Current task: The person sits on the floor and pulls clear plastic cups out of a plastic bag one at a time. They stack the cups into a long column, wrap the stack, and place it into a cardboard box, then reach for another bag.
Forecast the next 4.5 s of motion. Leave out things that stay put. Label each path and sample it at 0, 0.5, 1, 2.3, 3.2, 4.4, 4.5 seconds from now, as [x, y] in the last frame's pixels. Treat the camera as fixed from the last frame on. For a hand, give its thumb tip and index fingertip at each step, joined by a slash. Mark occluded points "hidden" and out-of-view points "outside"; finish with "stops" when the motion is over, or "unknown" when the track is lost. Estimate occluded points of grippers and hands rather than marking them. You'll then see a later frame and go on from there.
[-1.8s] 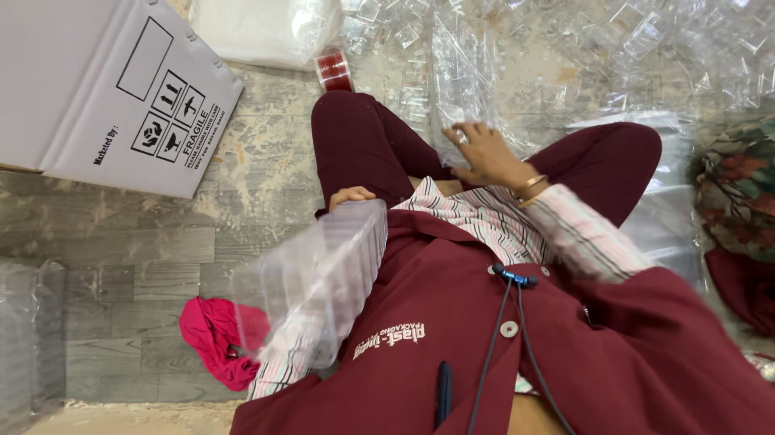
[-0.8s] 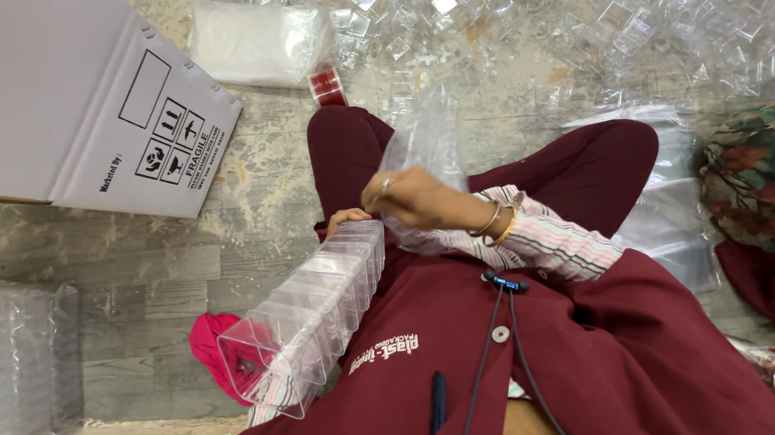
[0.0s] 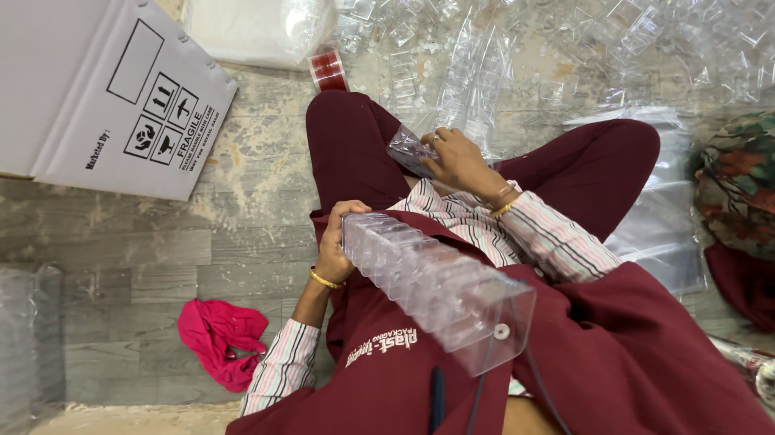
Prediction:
long stack of clear square plastic cups: [430, 280] [427, 282] [430, 280] [429, 276] [433, 275] [370, 245] [364, 248]
clear plastic bag holding cup stacks: [466, 97] [466, 93] [470, 91] [475, 83] [469, 111] [441, 175] [431, 175]
left hand: [377, 242]/[362, 210] [374, 246]/[357, 214] [372, 245]/[357, 214] [373, 243]/[359, 211] [372, 242]/[359, 211] [322, 247]/[304, 220] [315, 254]/[294, 226]
right hand: [422, 165]/[422, 141] [439, 149]/[425, 123] [434, 141]/[431, 116] [453, 128]/[461, 123] [486, 112]/[454, 105] [489, 142]/[480, 151] [477, 158]/[470, 162]

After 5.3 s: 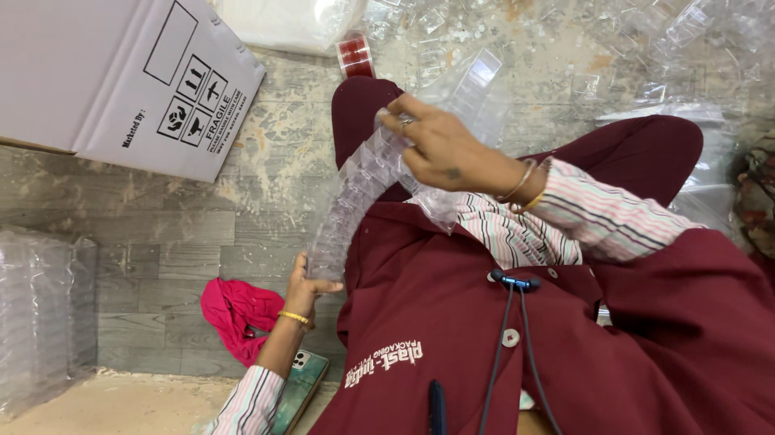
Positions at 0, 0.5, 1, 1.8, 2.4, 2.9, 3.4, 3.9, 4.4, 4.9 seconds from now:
long stack of clear square plastic cups: [354, 196] [356, 225] [352, 204] [363, 174] [388, 167] [375, 179] [375, 158] [376, 168] [383, 173] [376, 175]
clear plastic bag holding cup stacks: [442, 133] [427, 135] [401, 135] [391, 154] [403, 158] [382, 182] [382, 169] [382, 180] [392, 186] [385, 189]
left hand: [337, 288]/[322, 252] [322, 283]/[345, 270] [306, 269]/[342, 259] [305, 236]/[325, 229] [332, 218]/[323, 199] [306, 212]/[308, 211] [301, 214]/[301, 213] [296, 217]/[296, 220] [289, 219]/[288, 220] [284, 218]/[280, 216]
right hand: [417, 144]/[378, 114] [377, 193]/[338, 167] [351, 231]/[303, 204] [348, 263]/[302, 244] [344, 277]/[301, 261] [398, 97]/[386, 73] [410, 42]/[414, 50] [415, 66]/[407, 73] [424, 92]/[421, 99] [430, 91]/[421, 95]

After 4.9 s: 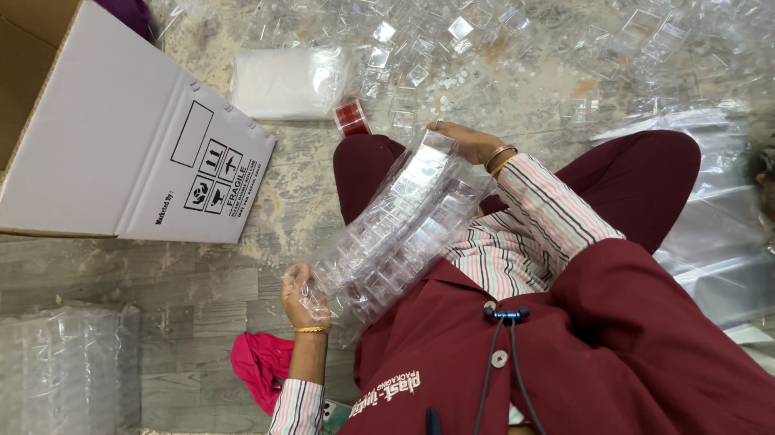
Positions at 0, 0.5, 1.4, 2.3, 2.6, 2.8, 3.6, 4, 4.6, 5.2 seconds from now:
long stack of clear square plastic cups: [387, 217] [389, 217] [390, 212] [374, 192] [371, 191] [376, 193] [384, 181] [407, 164] [463, 118] [466, 123]
clear plastic bag holding cup stacks: [397, 230] [396, 231] [396, 227] [391, 212] [388, 211] [392, 208] [403, 209] [427, 178] [505, 109] [510, 121]
left hand: [304, 268]/[300, 267] [302, 267]/[299, 265] [305, 281]/[297, 261] [308, 249]/[302, 241] [306, 246]/[292, 237] [311, 240]/[299, 228] [319, 208]/[313, 201] [335, 185]/[334, 190] [421, 60]/[409, 68] [458, 77]/[444, 65]
right hand: [429, 134]/[422, 138] [426, 136]/[424, 141] [441, 127]/[433, 134] [440, 112]/[426, 123] [432, 119]/[424, 123] [435, 123]/[431, 117] [387, 192]/[395, 145] [406, 289]/[387, 261] [615, 66]/[631, 74] [579, 113]/[596, 72]

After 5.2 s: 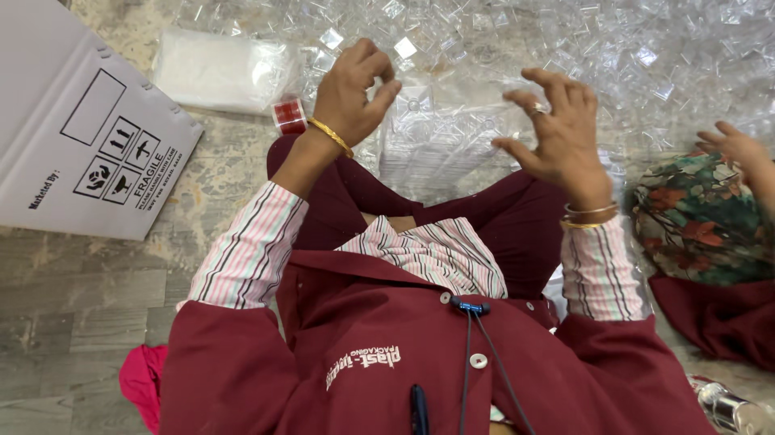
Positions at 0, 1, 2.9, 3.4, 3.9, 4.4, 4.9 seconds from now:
clear plastic bag holding cup stacks: [446, 139] [447, 134] hidden hidden hidden outside outside
left hand: [401, 90]/[388, 77] [372, 87]/[373, 71] unknown
right hand: [503, 139]/[518, 105] [533, 113]/[547, 110] [583, 97]/[570, 100] [519, 79]/[516, 83] [481, 113]/[487, 115] [465, 134]/[469, 130] [451, 195]/[450, 181]

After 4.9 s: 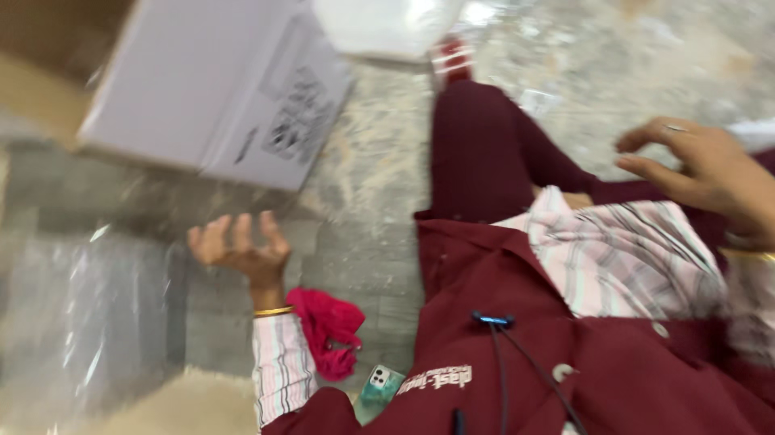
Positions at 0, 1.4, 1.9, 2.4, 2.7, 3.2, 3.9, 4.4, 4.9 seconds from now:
bunch of loose clear plastic cups: hidden [708, 103] [672, 70] [628, 31] [591, 66] [612, 28] stops
left hand: [261, 215]/[240, 218] [420, 70]/[374, 62] [416, 73]/[370, 55] [411, 70]/[370, 46] [416, 58]/[374, 36] [433, 54]/[388, 23] [477, 108]/[470, 82] [497, 179]/[499, 160] [500, 183]/[502, 161]

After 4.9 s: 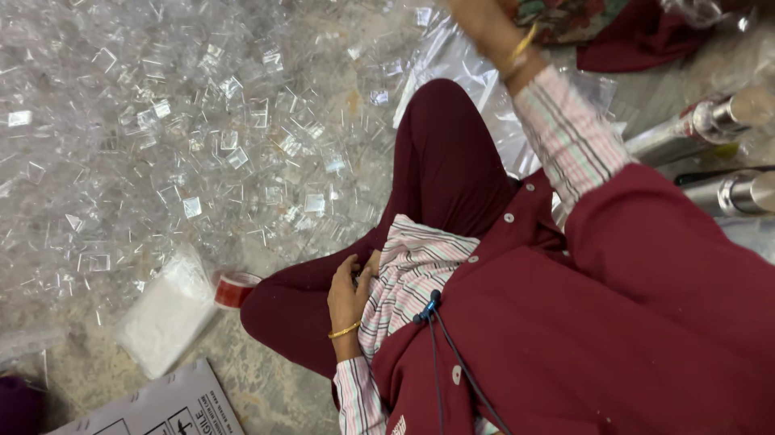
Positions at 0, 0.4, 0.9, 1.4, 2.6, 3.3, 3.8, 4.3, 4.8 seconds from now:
small clear square plastic cup: hidden hidden hidden hidden [325, 225] [323, 204] hidden hidden hidden
small clear square plastic cup: hidden hidden hidden hidden [346, 201] [350, 156] hidden hidden hidden
left hand: [367, 269]/[353, 255] [373, 274]/[359, 259] [353, 241]/[339, 233] [389, 213]/[360, 199] [342, 214]/[303, 217] [337, 196]/[304, 199] [341, 186]/[299, 193] [327, 277]/[300, 279] [330, 273]/[307, 271]
right hand: [414, 41]/[413, 24] [410, 63]/[410, 53] [346, 145]/[343, 114] [381, 194]/[344, 187] [359, 214]/[332, 185] [353, 156]/[346, 149] [363, 175]/[359, 132] [504, 114]/[490, 86] [604, 106]/[592, 80]

